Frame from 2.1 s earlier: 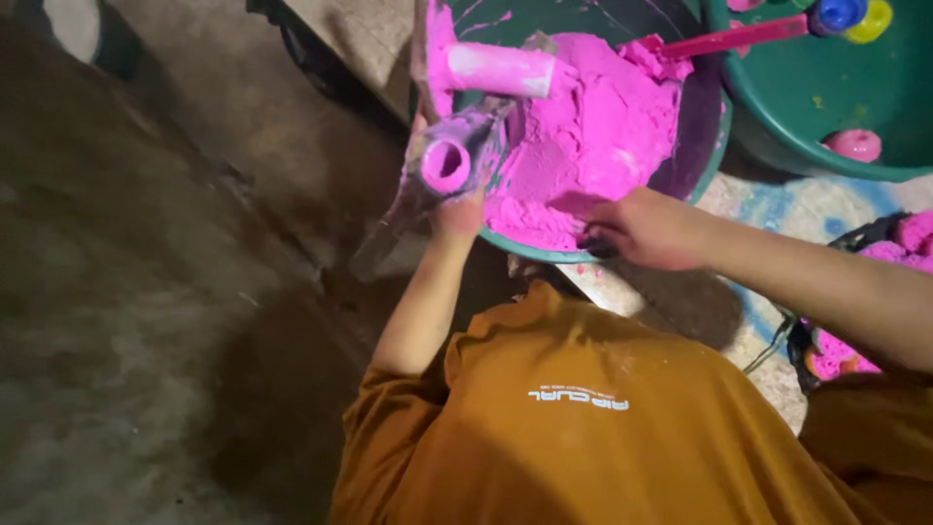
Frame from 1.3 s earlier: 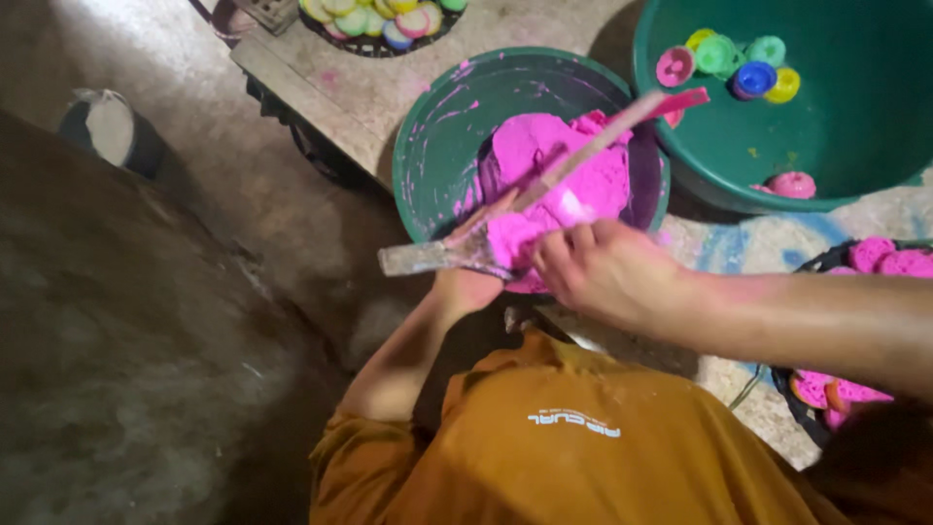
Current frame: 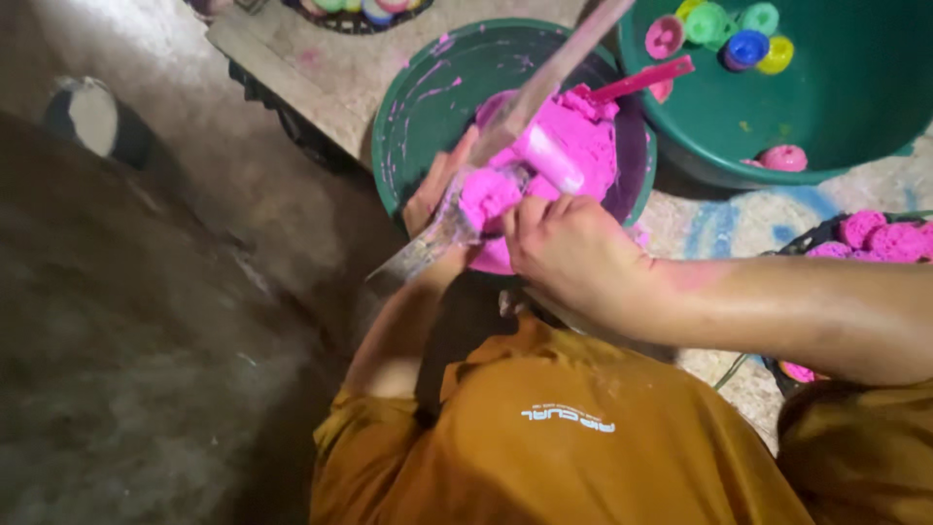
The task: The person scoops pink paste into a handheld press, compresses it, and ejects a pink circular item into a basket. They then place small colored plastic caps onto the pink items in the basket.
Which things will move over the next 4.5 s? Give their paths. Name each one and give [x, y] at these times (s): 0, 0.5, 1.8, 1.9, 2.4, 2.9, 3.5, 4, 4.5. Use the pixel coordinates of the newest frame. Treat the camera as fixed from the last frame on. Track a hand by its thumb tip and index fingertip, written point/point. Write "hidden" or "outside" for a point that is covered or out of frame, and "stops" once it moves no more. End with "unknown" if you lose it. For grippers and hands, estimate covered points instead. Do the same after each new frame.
wooden press base with brass barrel: [474, 211] [433, 171] [695, 328] [745, 374] [864, 510] outside outside outside outside
wooden press plunger: [522, 124] [443, 66] outside outside outside outside outside outside outside
paste-covered spatula with brown handle: [503, 216] [489, 173] [499, 183] stops
black basket tray of pink rounds with string handles: [867, 303] [867, 303] [867, 303] [867, 303] [867, 303] [867, 303] [867, 303] [867, 303] [868, 364]
left hand: [497, 189]/[472, 128] [479, 183]/[438, 131] [769, 396]/[800, 358] [824, 421]/[852, 382] outside [859, 436]/[861, 393] [798, 449]/[805, 461] [809, 470]/[817, 468] [831, 504]/[837, 508]
right hand: [547, 243]/[551, 219] [533, 220]/[533, 201] outside outside outside outside outside outside outside

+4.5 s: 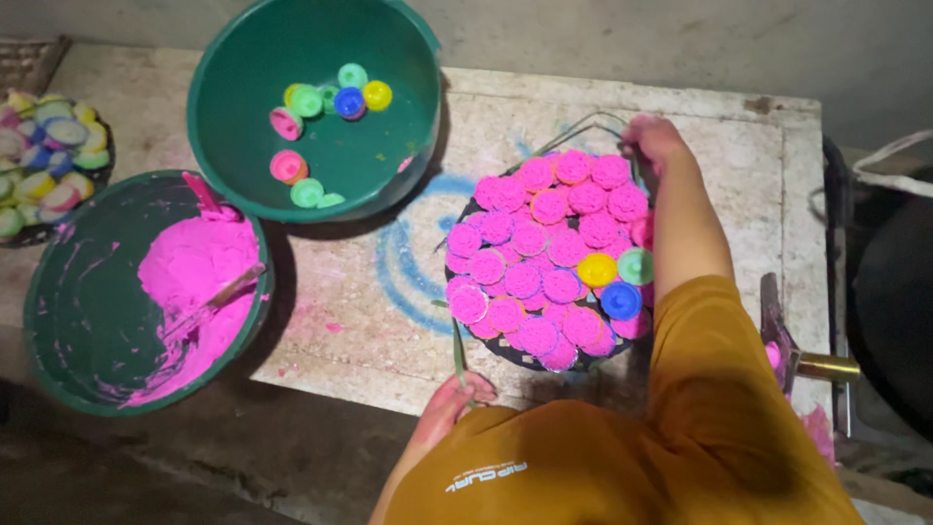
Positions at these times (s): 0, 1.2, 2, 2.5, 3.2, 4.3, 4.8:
wooden press base with brass barrel: [787, 357] [787, 357] [795, 341] [773, 383] [817, 416] [564, 317] [556, 299]
wooden press plunger: [770, 354] [770, 354] [676, 267] [681, 305] [790, 386] [502, 190] [471, 152]
black basket tray of pink rounds with string handles: [551, 260] [579, 239] [583, 248] stops
left hand: [473, 386]/[484, 386] [422, 82]/[440, 95] [561, 264]/[570, 254] [575, 271]/[577, 268] [550, 284]/[551, 277] [485, 194]/[519, 174] [483, 183]/[500, 179]
right hand: [619, 125]/[616, 124] [724, 231]/[717, 203] [716, 385]/[821, 367] [716, 429]/[768, 406] [816, 508]/[811, 448] [629, 337]/[609, 360] [607, 284]/[602, 339]

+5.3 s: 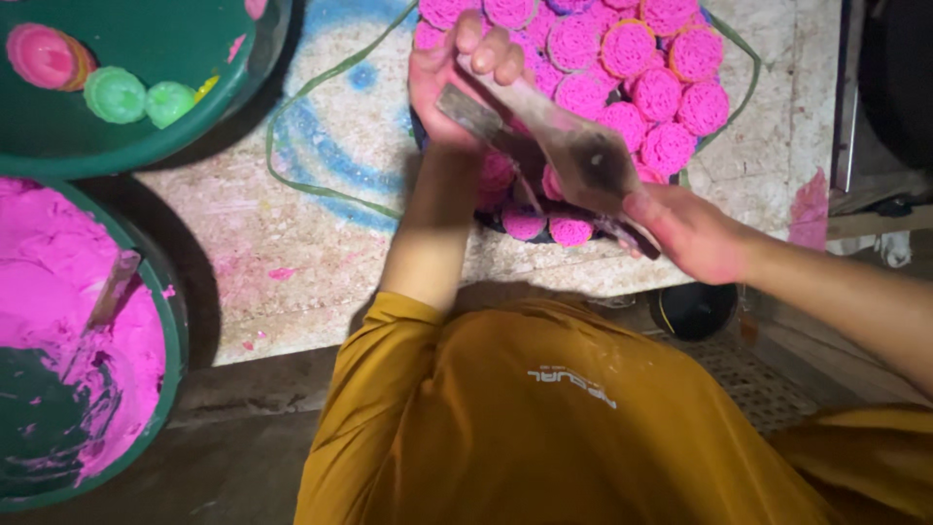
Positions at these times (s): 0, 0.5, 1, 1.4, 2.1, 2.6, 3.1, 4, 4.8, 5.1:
wooden press base with brass barrel: [536, 175] [529, 161] [551, 157] [569, 163] [594, 161] [570, 142] [570, 135] [591, 127] [490, 270] outside
wooden press plunger: [586, 160] [583, 148] [602, 134] [621, 137] [653, 139] [612, 124] [614, 114] [637, 111] [520, 266] outside
left hand: [439, 46]/[460, 50] [424, 36]/[464, 40] [445, 24]/[480, 26] [495, 118]/[533, 123] outside/[543, 25] [466, 1]/[496, 27] outside/[504, 16] outside [561, 284]/[561, 240] outside/[461, 516]
right hand: [637, 201]/[617, 229] [633, 184]/[620, 215] [644, 169]/[633, 210] [677, 179]/[637, 195] [688, 159]/[661, 214] [653, 146]/[649, 165] [653, 139]/[653, 166] [678, 139]/[673, 161] [631, 321]/[645, 217] outside/[479, 501]

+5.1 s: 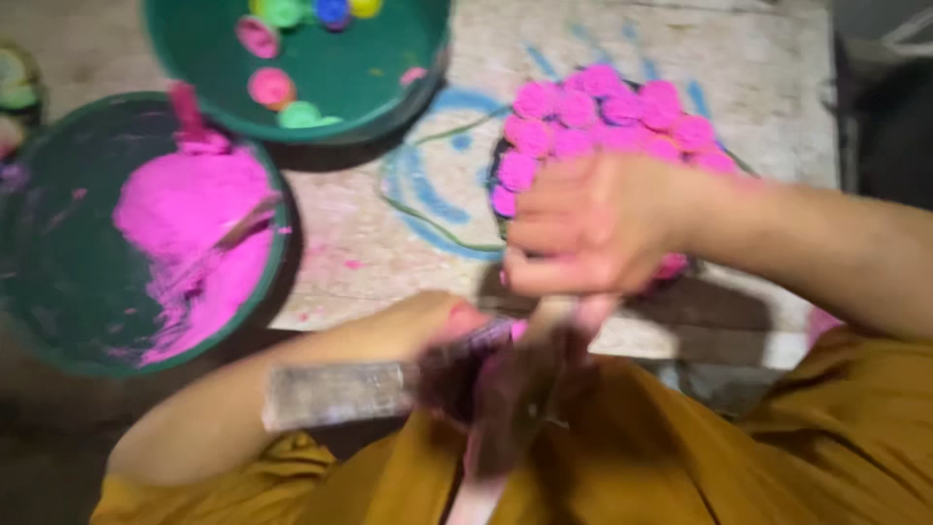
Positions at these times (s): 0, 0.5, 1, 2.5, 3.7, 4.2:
wooden press base with brass barrel: [445, 376] [165, 503] [25, 402] [74, 309] [41, 334] outside
wooden press plunger: [528, 401] [245, 498] outside [79, 220] [24, 236] outside
paste-covered spatula with brown handle: [222, 245] [222, 245] [222, 245] [146, 278] [145, 294] [142, 287]
left hand: [483, 395]/[495, 379] [166, 464]/[192, 429] [96, 374]/[100, 361] [84, 280]/[78, 254] [38, 301]/outside [1, 299]/outside
right hand: [567, 348]/[531, 263] [274, 446]/[309, 418] [45, 218]/outside [77, 274]/[68, 257] [82, 306]/[69, 286] [115, 306]/[77, 289]

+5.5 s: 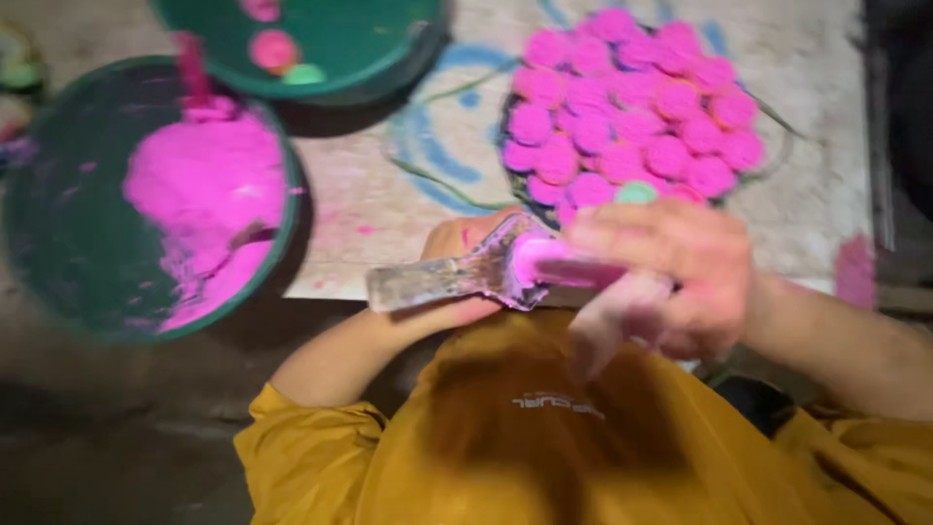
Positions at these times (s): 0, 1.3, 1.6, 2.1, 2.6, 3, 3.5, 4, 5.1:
wooden press base with brass barrel: [513, 265] [663, 164] [646, 143] [650, 144] [656, 127] [661, 127] [682, 132] [728, 147] [729, 162]
wooden press plunger: [620, 299] [710, 154] [699, 148] [705, 140] [703, 123] [713, 119] [738, 139] [789, 149] [766, 154]
left hand: [545, 288]/[544, 254] [593, 66]/[609, 67] [591, 55]/[605, 61] [592, 47]/[611, 51] [596, 29]/[617, 37] [611, 15]/[631, 27] [628, 165]/[639, 107] [684, 61]/[730, 49] [668, 53]/[684, 78]
right hand: [629, 318]/[621, 288] [757, 188]/[754, 252] [735, 178]/[726, 218] [737, 170]/[741, 222] [736, 153]/[737, 210] [747, 148]/[741, 203] [772, 170]/[735, 204] [827, 196]/[768, 244] [800, 177]/[801, 208]

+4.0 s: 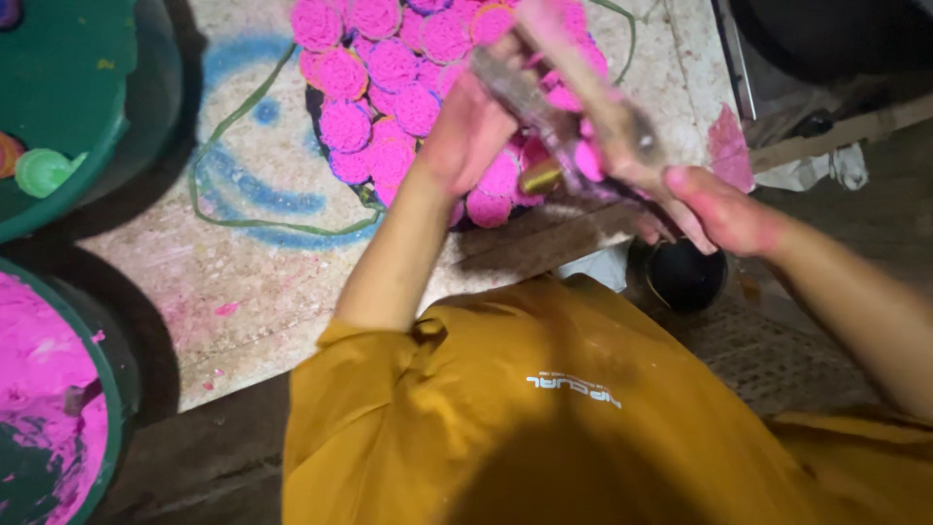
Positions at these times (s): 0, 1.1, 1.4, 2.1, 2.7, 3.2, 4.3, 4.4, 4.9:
wooden press base with brass barrel: [569, 149] [575, 150] [551, 144] [573, 120] [593, 113] [686, 115] hidden hidden hidden
wooden press plunger: [627, 139] [608, 134] [583, 128] [605, 103] [626, 109] [672, 102] hidden hidden hidden
blue-topped stack of plastic molds: hidden hidden hidden [34, 12] [34, 12] hidden outside outside outside
left hand: [487, 85]/[535, 36] [473, 41]/[500, 66] [448, 29]/[478, 58] [472, 4]/[503, 28] [511, 115]/[509, 105] [431, 256]/[378, 201] outside outside outside
right hand: [675, 174]/[636, 220] [645, 154]/[655, 174] [620, 154]/[629, 164] [647, 128]/[661, 145] [662, 146]/[651, 169] [681, 147]/[706, 141] outside outside outside

